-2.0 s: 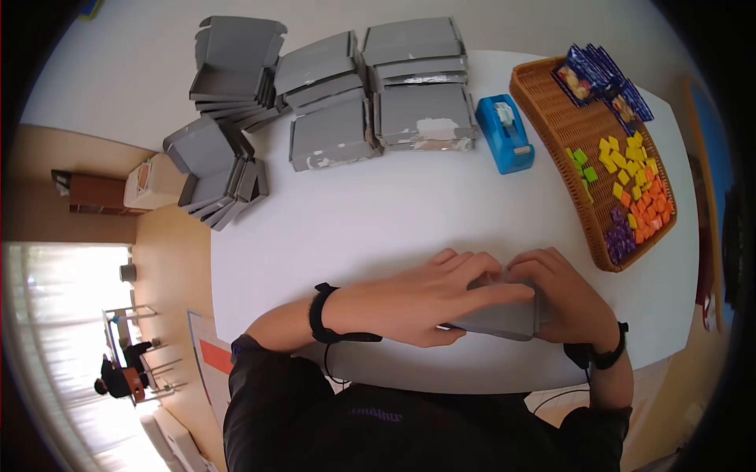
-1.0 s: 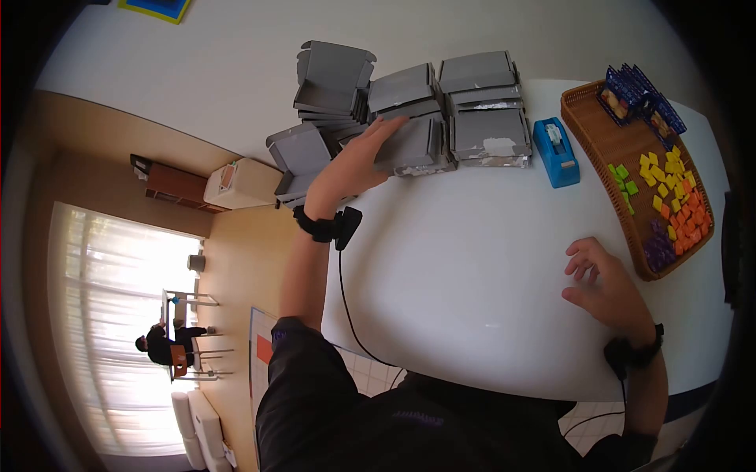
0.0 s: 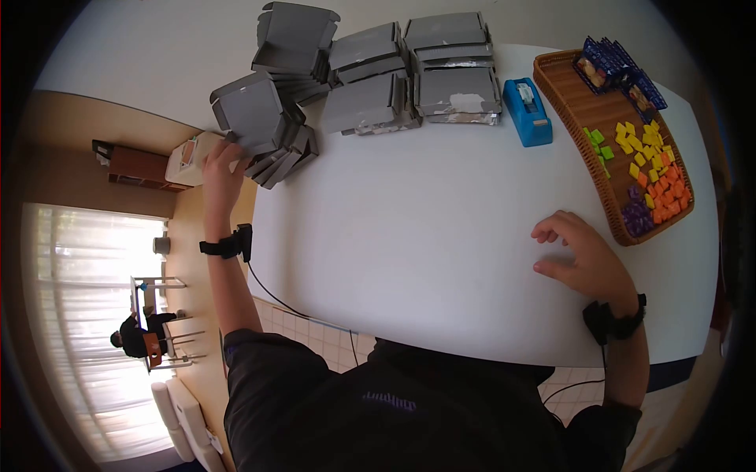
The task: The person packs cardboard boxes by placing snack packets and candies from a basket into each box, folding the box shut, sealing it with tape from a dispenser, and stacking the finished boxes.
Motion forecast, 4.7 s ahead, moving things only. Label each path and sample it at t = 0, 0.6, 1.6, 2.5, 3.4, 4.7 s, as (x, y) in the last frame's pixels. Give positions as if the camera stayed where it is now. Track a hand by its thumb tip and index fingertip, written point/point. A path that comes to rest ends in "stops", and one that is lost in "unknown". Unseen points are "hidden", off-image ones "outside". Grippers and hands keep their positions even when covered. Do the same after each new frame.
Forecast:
gray cardboard box: (255, 124) (512, 231) (513, 229) (508, 223) (507, 225) (509, 206)
green square candy: hidden hidden hidden (598, 145) (613, 171) (547, 229)
left hand: (247, 159)/(240, 151) (468, 279)/(473, 278) (498, 203)/(508, 199) (482, 192)/(497, 189) (484, 197)/(497, 188) (492, 202)/(505, 193)
right hand: (540, 269)/(543, 240) (549, 236)/(554, 219) (545, 251)/(558, 218) (598, 219)/(597, 203) (616, 183)/(614, 162) (551, 242)/(543, 226)

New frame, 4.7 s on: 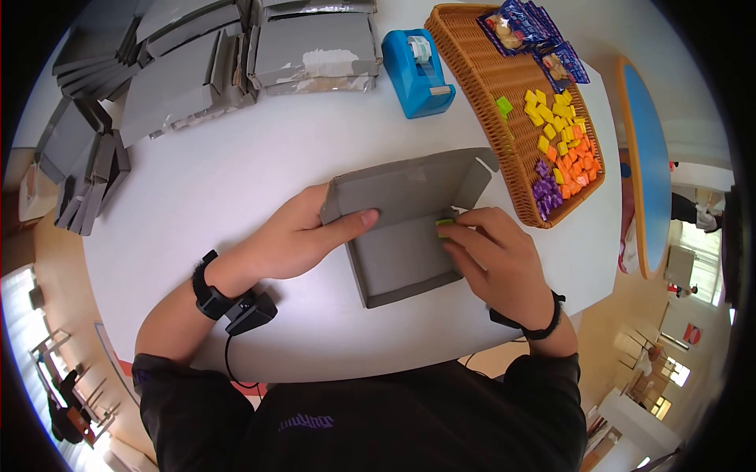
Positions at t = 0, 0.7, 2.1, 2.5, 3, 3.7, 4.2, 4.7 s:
yellow square candy: hidden hidden (514, 210) (441, 250) (437, 247) stops
right hand: (455, 247)/(446, 233) (447, 267)/(432, 251) (527, 216)/(526, 203) (462, 260)/(452, 253) (453, 262)/(452, 259) (514, 213)/(509, 200) (557, 167)/(561, 156) (556, 166)/(561, 154)

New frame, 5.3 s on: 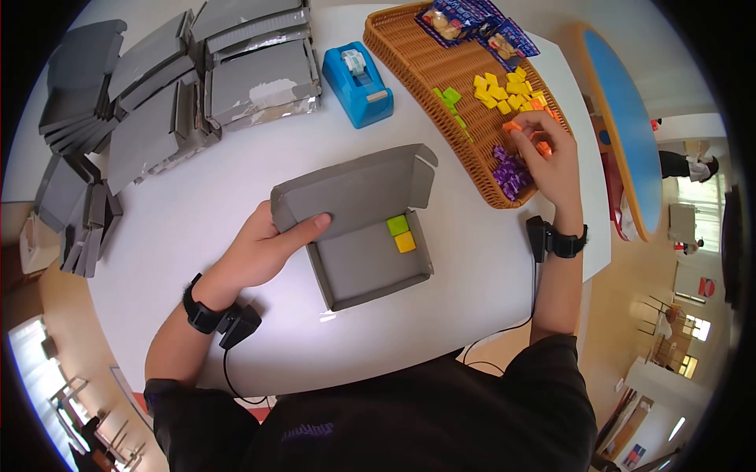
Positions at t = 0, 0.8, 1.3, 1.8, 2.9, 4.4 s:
orange square candy: (512, 127) (404, 259) (405, 259) (408, 255) (403, 264) (403, 264)
purple wrapped candy: hidden hidden hidden hidden (488, 208) (380, 273)
left hand: (324, 217)/(332, 198) (325, 217)/(335, 200) (326, 216)/(335, 200) (324, 218)/(334, 201) (330, 220)/(341, 199) (332, 235)/(346, 201)
right hand: (513, 135)/(512, 126) (418, 261)/(411, 253) (416, 272)/(412, 266) (410, 291)/(414, 272) (498, 207)/(498, 195) (465, 19)/(475, 1)

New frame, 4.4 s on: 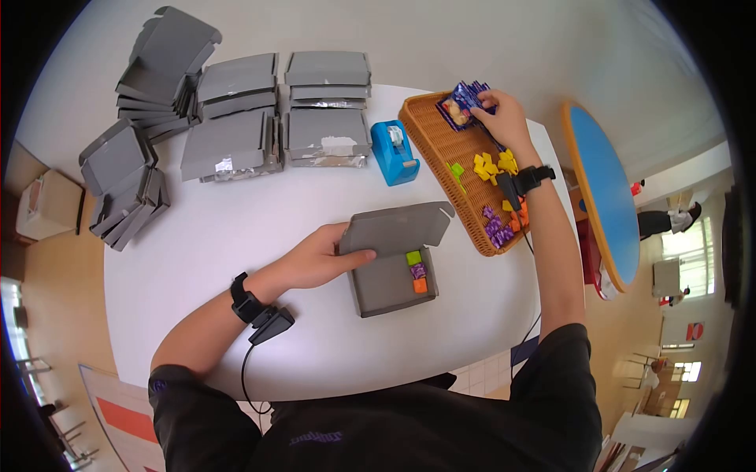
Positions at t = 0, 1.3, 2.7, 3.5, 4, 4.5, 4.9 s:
gray cardboard box: (393, 257) (383, 257) (388, 281) (378, 297) stops
blue snack packet: (457, 111) (378, 280) (376, 295) hidden hidden hidden hidden
left hand: (372, 254)/(381, 234) (375, 253)/(382, 242) (333, 281)/(372, 255) (333, 302)/(367, 292) (331, 317)/(365, 291) (331, 313)/(371, 284) (338, 308)/(376, 279)
right hand: (473, 109)/(482, 95) (401, 269)/(399, 248) (443, 260)/(434, 242) (428, 300)/(419, 284) (431, 314)/(411, 285) (429, 315)/(403, 278) (433, 312)/(405, 274)

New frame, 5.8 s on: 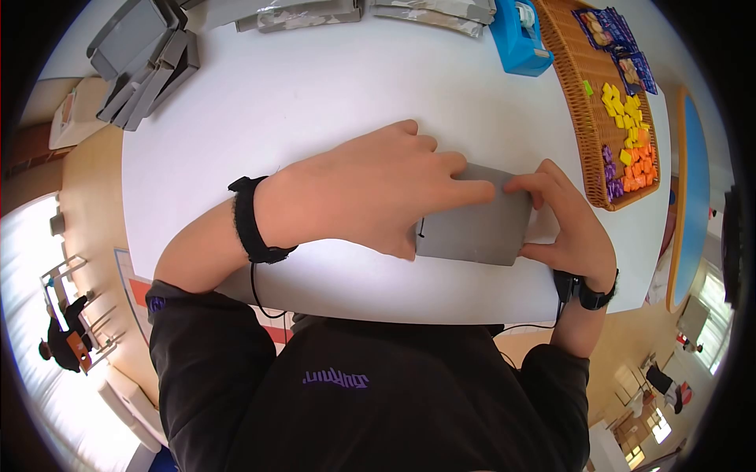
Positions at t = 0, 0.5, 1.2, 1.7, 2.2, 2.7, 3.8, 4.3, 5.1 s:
gray cardboard box: (472, 215) (476, 209) (485, 200) (490, 190) (486, 176) (485, 106) outside outside hidden
left hand: (406, 231)/(472, 194) (410, 222)/(477, 193) (433, 220)/(498, 163) (430, 222)/(490, 155) (440, 214)/(501, 146) (428, 143)/(505, 77) (246, 16)/outside outside unknown
right hand: (525, 254)/(510, 190) (515, 262)/(510, 188) (516, 240)/(515, 175) (515, 246)/(519, 166) (514, 233)/(520, 155) (518, 244)/(545, 132) (508, 231)/(512, 171) (520, 230)/(523, 173) unknown

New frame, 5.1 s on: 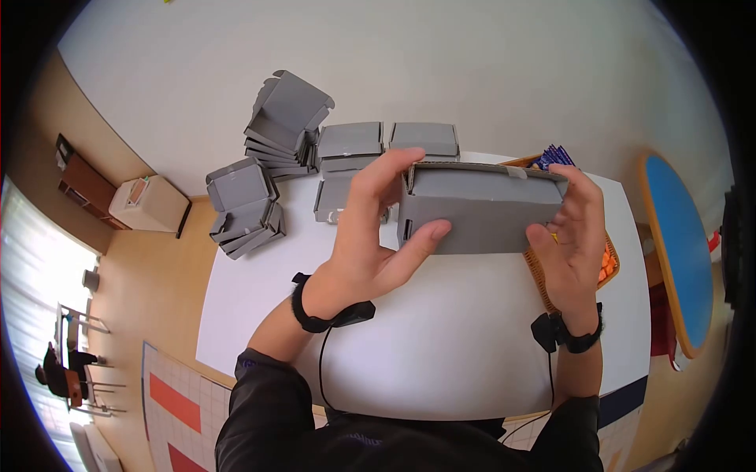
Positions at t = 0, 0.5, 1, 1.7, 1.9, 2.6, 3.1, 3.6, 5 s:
gray cardboard box: (484, 209) (478, 238) (477, 250) (483, 256) (482, 257) (469, 245) (431, 278) (354, 193) (352, 192)
gray cardboard box: (241, 199) (241, 199) (241, 199) (241, 199) (241, 199) (241, 199) (241, 199) (241, 199) (208, 180)
left hand: (434, 232)/(409, 156) (452, 260)/(444, 209) (452, 263)/(453, 225) (464, 276)/(477, 249) (465, 273)/(477, 244) (455, 250)/(471, 210) (415, 308)/(463, 246) (347, 219)/(371, 168) (238, 229)/(230, 221)
right hand: (526, 223)/(552, 164) (517, 258)/(543, 216) (498, 274)/(499, 237) (500, 273)/(512, 256) (496, 269)/(514, 253) (486, 247)/(503, 229) (441, 307)/(428, 300) (458, 287)/(436, 254) (472, 357)/(467, 337)

